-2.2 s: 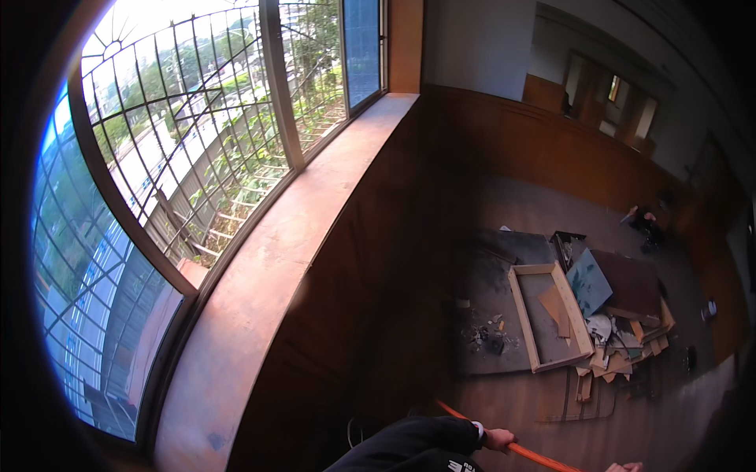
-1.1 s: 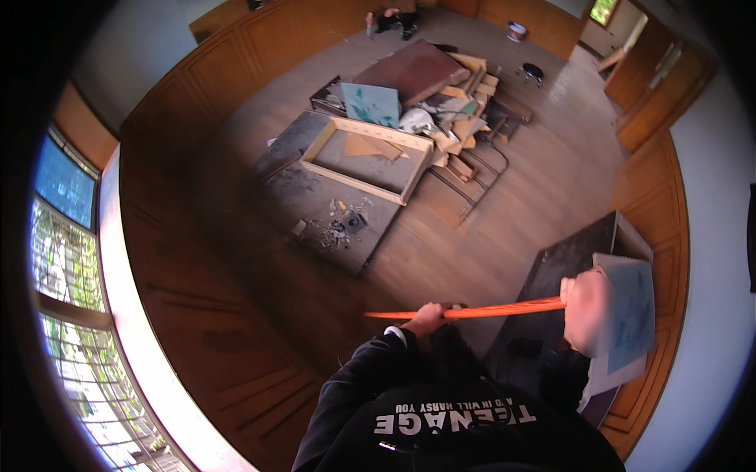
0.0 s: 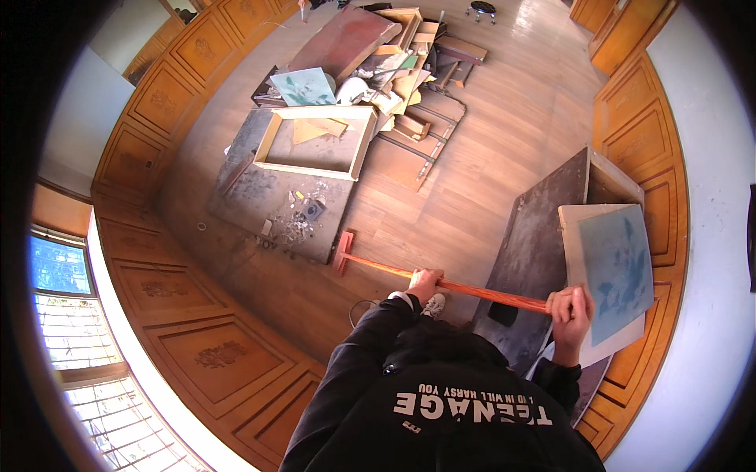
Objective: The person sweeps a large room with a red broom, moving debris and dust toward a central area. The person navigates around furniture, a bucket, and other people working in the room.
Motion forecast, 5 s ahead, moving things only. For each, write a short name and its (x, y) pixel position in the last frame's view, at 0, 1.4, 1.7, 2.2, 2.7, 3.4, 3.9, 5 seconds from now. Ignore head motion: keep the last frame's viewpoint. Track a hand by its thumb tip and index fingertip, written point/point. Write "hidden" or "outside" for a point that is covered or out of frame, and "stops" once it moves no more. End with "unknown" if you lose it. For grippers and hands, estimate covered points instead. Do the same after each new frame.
red long-handled broom: (411, 276) (507, 240) (510, 225) (503, 221) (498, 170) (520, 135) (532, 115) (529, 75)
left hand: (442, 287)/(440, 281) (527, 291)/(529, 283) (524, 278)/(527, 271) (510, 280)/(515, 275) (507, 235)/(516, 235) (533, 198)/(543, 190) (545, 174)/(558, 160) (523, 118)/(537, 101)
right hand: (580, 287)/(566, 301) (653, 358)/(635, 354) (636, 346)/(617, 342) (607, 341)/(582, 345) (530, 251)/(522, 252) (558, 194)/(550, 197) (557, 156)/(552, 160) (552, 93)/(549, 97)

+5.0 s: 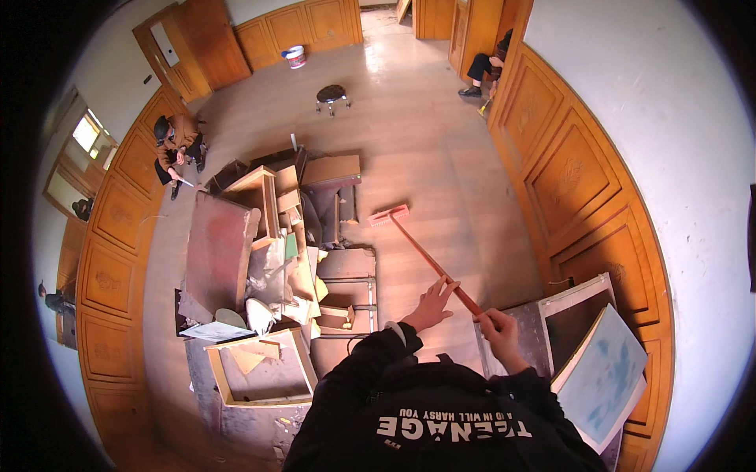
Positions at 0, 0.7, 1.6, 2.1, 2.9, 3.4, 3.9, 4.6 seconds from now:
red long-handled broom: (435, 265) (424, 248) (452, 274) (422, 237) (423, 213) (444, 200) (461, 186) (438, 178)
left hand: (450, 314)/(457, 282) (442, 300)/(449, 264) (468, 327)/(486, 294) (449, 308)/(460, 276) (445, 290)/(448, 257) (469, 263)/(465, 228) (463, 255)/(460, 222) (459, 224)/(453, 194)
right hand: (481, 316)/(478, 321) (479, 291)/(474, 298) (550, 338)/(536, 346) (466, 287)/(462, 297) (469, 257)/(465, 266) (510, 235)/(508, 243) (536, 208)/(532, 216) (503, 192)/(501, 199)

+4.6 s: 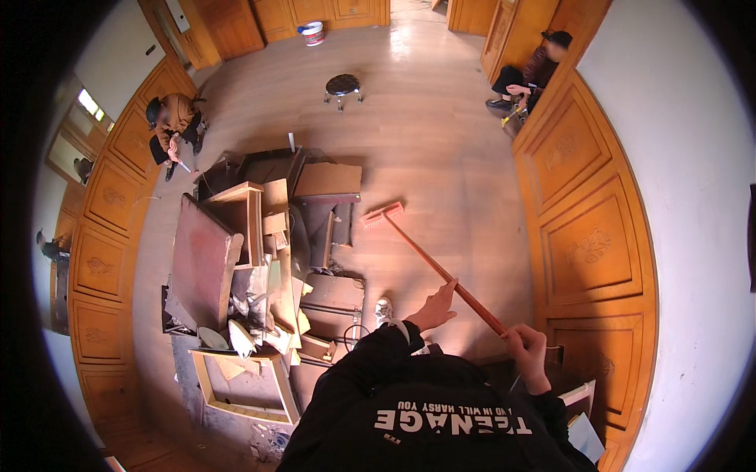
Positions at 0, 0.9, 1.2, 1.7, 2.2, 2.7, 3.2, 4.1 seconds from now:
red long-handled broom: (439, 270) (407, 170) (401, 118) (390, 80) (382, 58) (389, 55) (406, 38) (412, 19)
left hand: (454, 314)/(455, 278) (431, 228)/(437, 196) (422, 178)/(425, 151) (413, 147)/(410, 124) (399, 104)/(395, 84) (407, 87)/(408, 72) (421, 66)/(419, 62) (429, 38)/(427, 36)
right hand: (510, 332)/(505, 338) (456, 210)/(452, 219) (444, 147)/(444, 154) (427, 98)/(428, 105) (424, 64)/(423, 68) (440, 25)/(438, 28) outside/(457, 3) outside

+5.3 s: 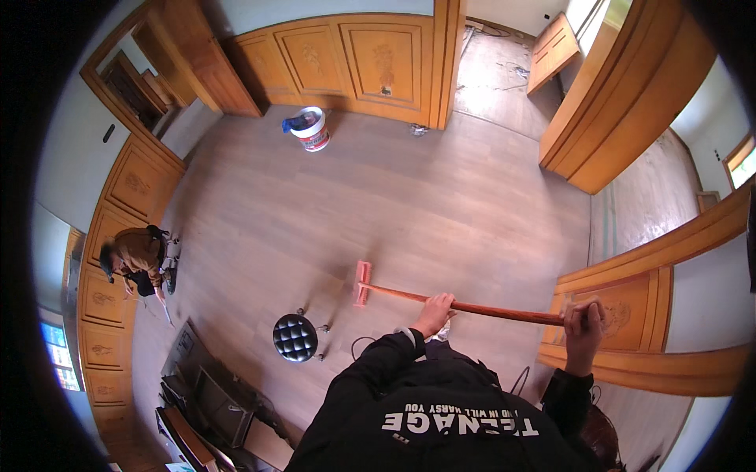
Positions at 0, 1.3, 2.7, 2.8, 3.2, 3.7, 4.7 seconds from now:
red long-handled broom: (443, 303) (437, 214) (536, 151) (555, 151) (555, 154) (554, 158) (557, 127)
left hand: (455, 313)/(452, 304) (461, 239)/(459, 229) (525, 187)/(532, 174) (544, 189)/(552, 177) (533, 186)/(535, 180) (551, 195)/(545, 191) (566, 154)/(567, 153)
right hand: (598, 307)/(582, 320) (539, 215)/(532, 224) (598, 144)/(592, 146) (619, 147)/(612, 148) (628, 154)/(620, 156) (634, 163)/(629, 166) (637, 122)/(634, 124)

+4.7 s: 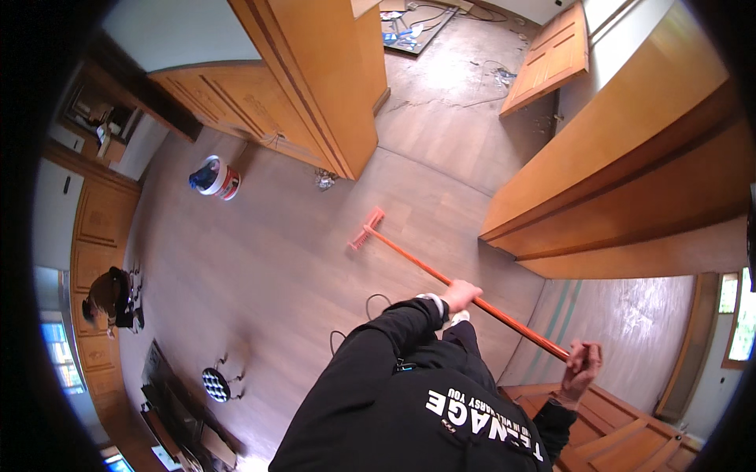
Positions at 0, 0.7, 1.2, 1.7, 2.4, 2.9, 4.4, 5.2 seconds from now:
red long-handled broom: (446, 282) (494, 269) (460, 259) (442, 264) (431, 268) (421, 238) (328, 256) (312, 236)
left hand: (469, 300)/(474, 296) (519, 286)/(520, 277) (492, 286)/(491, 255) (473, 283)/(469, 258) (462, 283)/(445, 259) (467, 249)/(457, 219) (372, 236)/(364, 231) (354, 235)/(337, 228)
right hand: (596, 344)/(585, 349) (623, 285)/(619, 291) (565, 267)/(560, 278) (539, 261)/(534, 271) (550, 246)/(546, 257) (566, 159)/(564, 171) (421, 147)/(421, 161) (387, 202)/(384, 209)

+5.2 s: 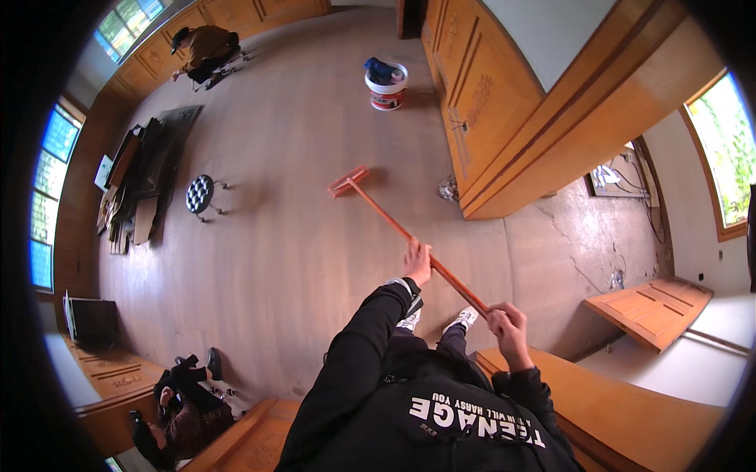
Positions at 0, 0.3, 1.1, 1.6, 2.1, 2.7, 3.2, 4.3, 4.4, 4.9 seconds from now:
red long-handled broom: (413, 242) (480, 287) (467, 295) (444, 288) (531, 323) (514, 311) (457, 299) (514, 341) (514, 341) (460, 308)
left hand: (429, 268)/(427, 249) (494, 330)/(509, 306) (479, 330)/(492, 310) (444, 301)/(447, 290) (516, 342)/(528, 330) (487, 313)/(491, 304) (432, 297)/(444, 288) (489, 343)/(491, 331) (490, 344)/(492, 333) (438, 304)/(450, 295)
right hand: (495, 312)/(488, 312) (594, 365)/(586, 368) (587, 372)/(580, 370) (556, 339)/(547, 338) (644, 395)/(637, 387) (629, 376)/(618, 367) (559, 353)/(538, 358) (628, 410)/(611, 405) (631, 407)/(615, 402) (563, 368)/(546, 369)

